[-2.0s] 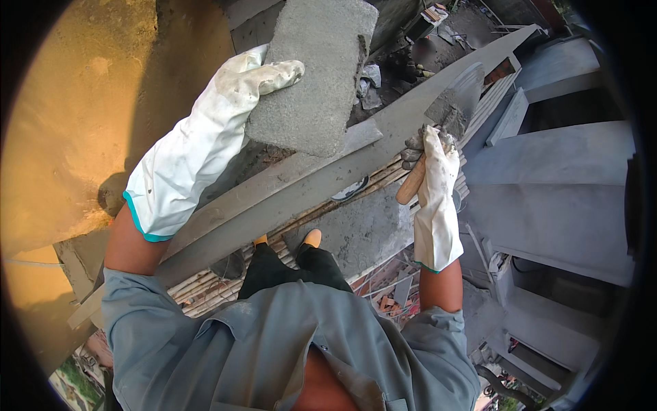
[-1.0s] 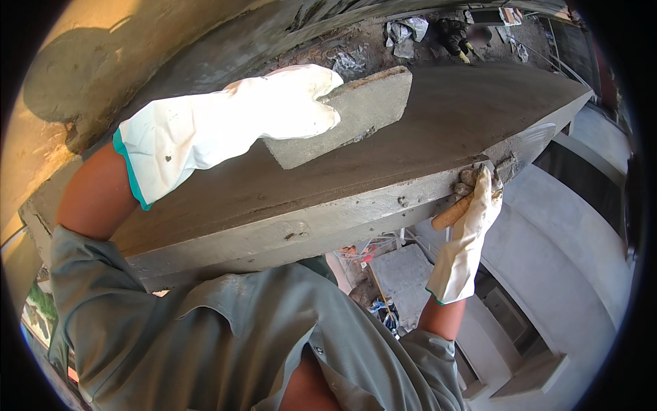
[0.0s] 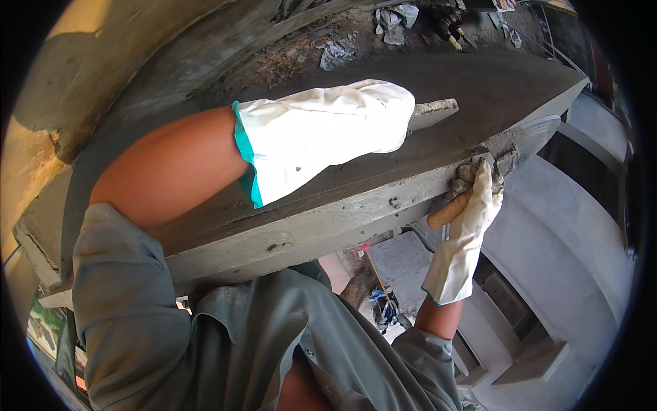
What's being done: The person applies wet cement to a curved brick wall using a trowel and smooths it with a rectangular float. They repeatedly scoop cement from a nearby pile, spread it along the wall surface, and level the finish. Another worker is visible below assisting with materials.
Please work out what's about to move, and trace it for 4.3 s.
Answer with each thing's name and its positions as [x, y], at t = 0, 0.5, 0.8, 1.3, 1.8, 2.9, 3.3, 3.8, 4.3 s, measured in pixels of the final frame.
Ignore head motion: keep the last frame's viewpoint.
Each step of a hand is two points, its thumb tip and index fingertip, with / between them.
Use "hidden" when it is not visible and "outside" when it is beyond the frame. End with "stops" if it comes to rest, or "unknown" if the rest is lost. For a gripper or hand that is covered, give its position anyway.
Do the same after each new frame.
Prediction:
rectangular plastering float: [423, 115] [418, 157] [314, 126] [358, 165] [401, 147] [312, 175] [130, 226] [107, 240] [98, 240]
pointed trowel with wooden handle: [508, 152] [509, 151] [510, 150] [510, 151] [512, 149] [507, 151] [511, 148] [519, 141] [518, 140]
left hand: [380, 148]/[375, 143] [375, 172]/[370, 162] [270, 155]/[290, 125] [361, 155]/[378, 154] [404, 141]/[409, 132] [306, 178]/[321, 160] [133, 233]/[137, 208] [107, 247]/[111, 221] [104, 241]/[107, 225]
right hand: [482, 167]/[478, 159] [486, 164]/[482, 158] [483, 165]/[480, 159] [485, 165]/[480, 160] [485, 165]/[480, 161] [491, 163]/[484, 156] [491, 158]/[485, 150] [494, 152]/[488, 145] [495, 151]/[487, 144]

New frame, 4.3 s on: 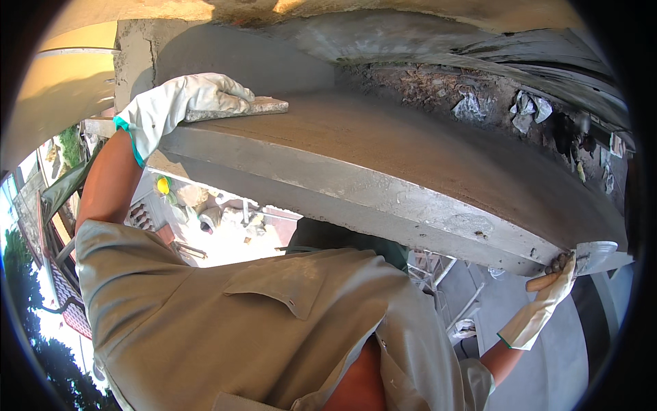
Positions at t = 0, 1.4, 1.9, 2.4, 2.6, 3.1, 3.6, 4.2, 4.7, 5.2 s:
rectangular plastering float: [236, 109] [446, 173] [507, 164] [464, 293] [430, 273] [414, 206] [410, 191] [445, 227] [472, 279] [504, 326]
pointed trowel with wooden handle: [587, 259] [580, 255] [550, 264] [444, 300] [408, 275] [391, 238] [395, 208] [440, 252] [444, 283] [507, 318]
left hand: [248, 114]/[254, 103] [412, 182]/[452, 161] [402, 249]/[474, 202] [456, 290]/[465, 284] [429, 270]/[430, 264] [409, 207]/[414, 205] [404, 193]/[412, 188] [446, 222]/[447, 220] [475, 274]/[476, 271] [498, 330]/[503, 309]
right hand: [571, 258]/[568, 251] [569, 251]/[567, 247] [569, 256]/[570, 246] [433, 292]/[430, 294] [398, 270]/[396, 272] [389, 231]/[387, 231] [398, 200]/[393, 200] [429, 246]/[426, 246] [430, 283]/[430, 287] [484, 310]/[484, 311]

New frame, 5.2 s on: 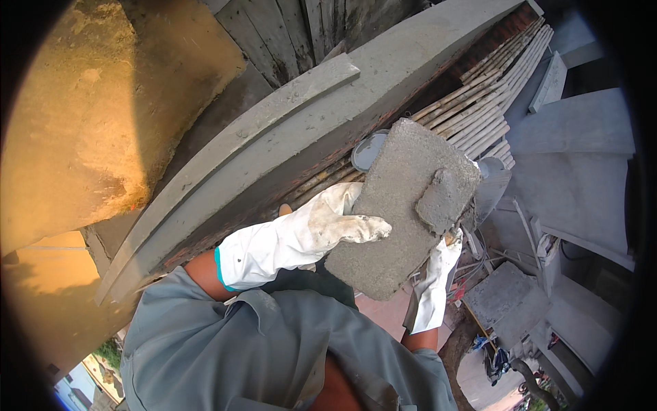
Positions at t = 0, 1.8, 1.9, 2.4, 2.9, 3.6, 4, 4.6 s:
rectangular plastering float: [403, 209] [167, 211] [168, 217] [171, 223] [158, 210] [153, 222] [197, 167] [158, 214]
pointed trowel with wooden handle: [485, 195] [354, 45] [360, 44] [364, 44] [367, 44] [342, 47] [327, 45] [340, 47]
left hand: [365, 225]/[378, 198] [163, 215]/[171, 208] [162, 219]/[171, 214] [159, 233]/[167, 228] [146, 223]/[155, 211] [138, 233]/[149, 212] [185, 184]/[195, 171] [144, 216]/[155, 199]
right hand: [441, 224]/[445, 225] [356, 89]/[369, 91] [361, 90]/[375, 92] [363, 84]/[377, 87] [368, 89]/[378, 89] [340, 91]/[355, 91] [329, 89]/[340, 90] [341, 89]/[352, 90]

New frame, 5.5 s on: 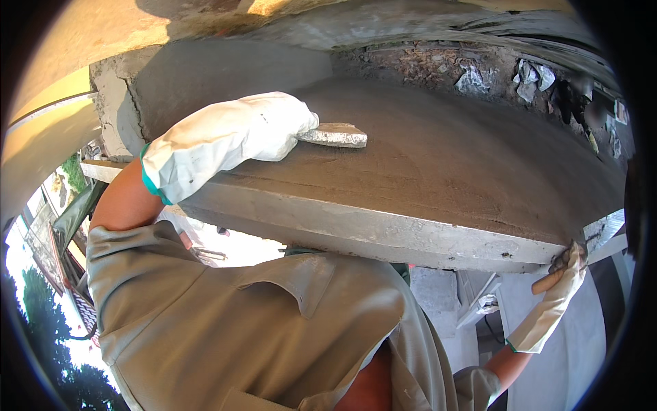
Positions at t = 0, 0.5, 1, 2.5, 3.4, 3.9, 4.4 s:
rectangular plastering float: [323, 135] [307, 135] [348, 140] [379, 171] [477, 204] [520, 201] [511, 203]
left hand: [279, 136]/[293, 130] [277, 138]/[290, 125] [349, 138]/[351, 129] [374, 175]/[382, 157] [474, 215]/[484, 186] [521, 193]/[519, 181] [524, 208]/[525, 192]

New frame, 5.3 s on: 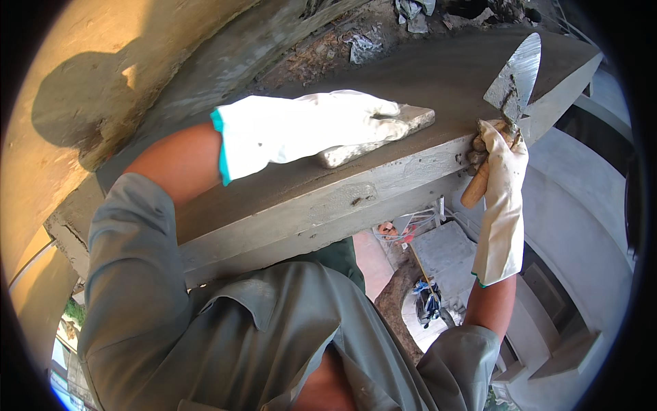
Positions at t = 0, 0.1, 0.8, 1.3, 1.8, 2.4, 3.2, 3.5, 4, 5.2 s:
rectangular plastering float: [380, 135] [419, 119] [385, 119] [328, 155] [141, 231] [256, 223] [181, 340] [215, 335] [149, 338] [133, 334]
pointed trowel with wooden handle: [511, 90] [512, 90] [510, 89] [511, 90] [512, 90] [512, 83] [510, 69] [480, 71] [175, 234] [221, 229]
long metal straightedge bar: [267, 226] [267, 226] [267, 226] [267, 226] [267, 226] [267, 226] [267, 226] [267, 226] [218, 228] [240, 218]
left hand: [400, 127]/[397, 115] [445, 116]/[425, 97] [400, 118]/[391, 106] [335, 140]/[345, 137] [149, 222]/[146, 213] [257, 250]/[276, 185] [191, 351]/[173, 339] [221, 346]/[206, 334] [164, 353]/[148, 346] [151, 353]/[134, 346]
right hand: [485, 123]/[484, 125] [485, 124]/[484, 123] [482, 124]/[482, 126] [489, 122]/[488, 125] [490, 120]/[489, 121] [487, 109]/[489, 115] [482, 87]/[481, 86] [449, 153]/[462, 149] [245, 224]/[237, 217] [279, 210]/[267, 212]

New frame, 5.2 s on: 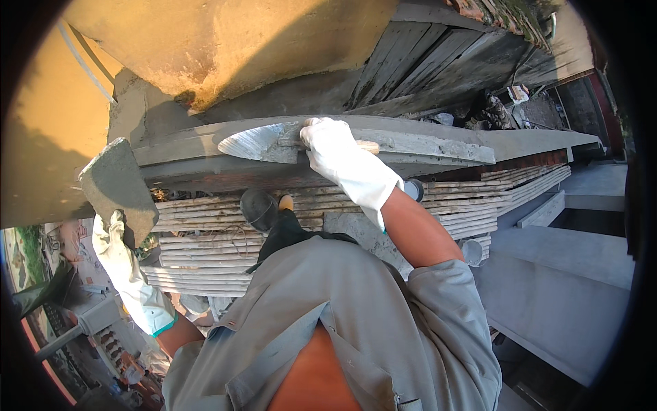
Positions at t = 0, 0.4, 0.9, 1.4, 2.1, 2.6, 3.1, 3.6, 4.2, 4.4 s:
rectangular plastering float: [119, 193] [110, 198] [113, 217] [114, 227] [114, 230] [106, 231] [107, 213] [107, 213] [121, 223] [127, 233]
pointed trowel with wooden handle: [272, 143] [281, 136] [284, 132] [289, 134] [288, 137] [273, 138] [274, 137] [276, 138] [278, 130] [278, 125]
long metal straightedge bar: [287, 144] [265, 130] [254, 126] [249, 129] [249, 131] [292, 138] [285, 131] [287, 132] [240, 122] [238, 122]
left hand: [115, 223]/[105, 206] [110, 223]/[102, 210] [114, 238]/[107, 227] [116, 246]/[109, 237] [114, 249]/[109, 240] [102, 248]/[100, 241] [100, 234]/[98, 225] [101, 234]/[100, 226] [118, 240]/[116, 233] [125, 247]/[123, 242]
right hand: [316, 147]/[309, 143] [317, 146]/[318, 133] [317, 139]/[314, 125] [321, 139]/[318, 127] [321, 139]/[317, 127] [314, 140]/[310, 134] [314, 139]/[304, 134] [318, 140]/[308, 136] [313, 135]/[312, 121] [313, 132]/[316, 121]

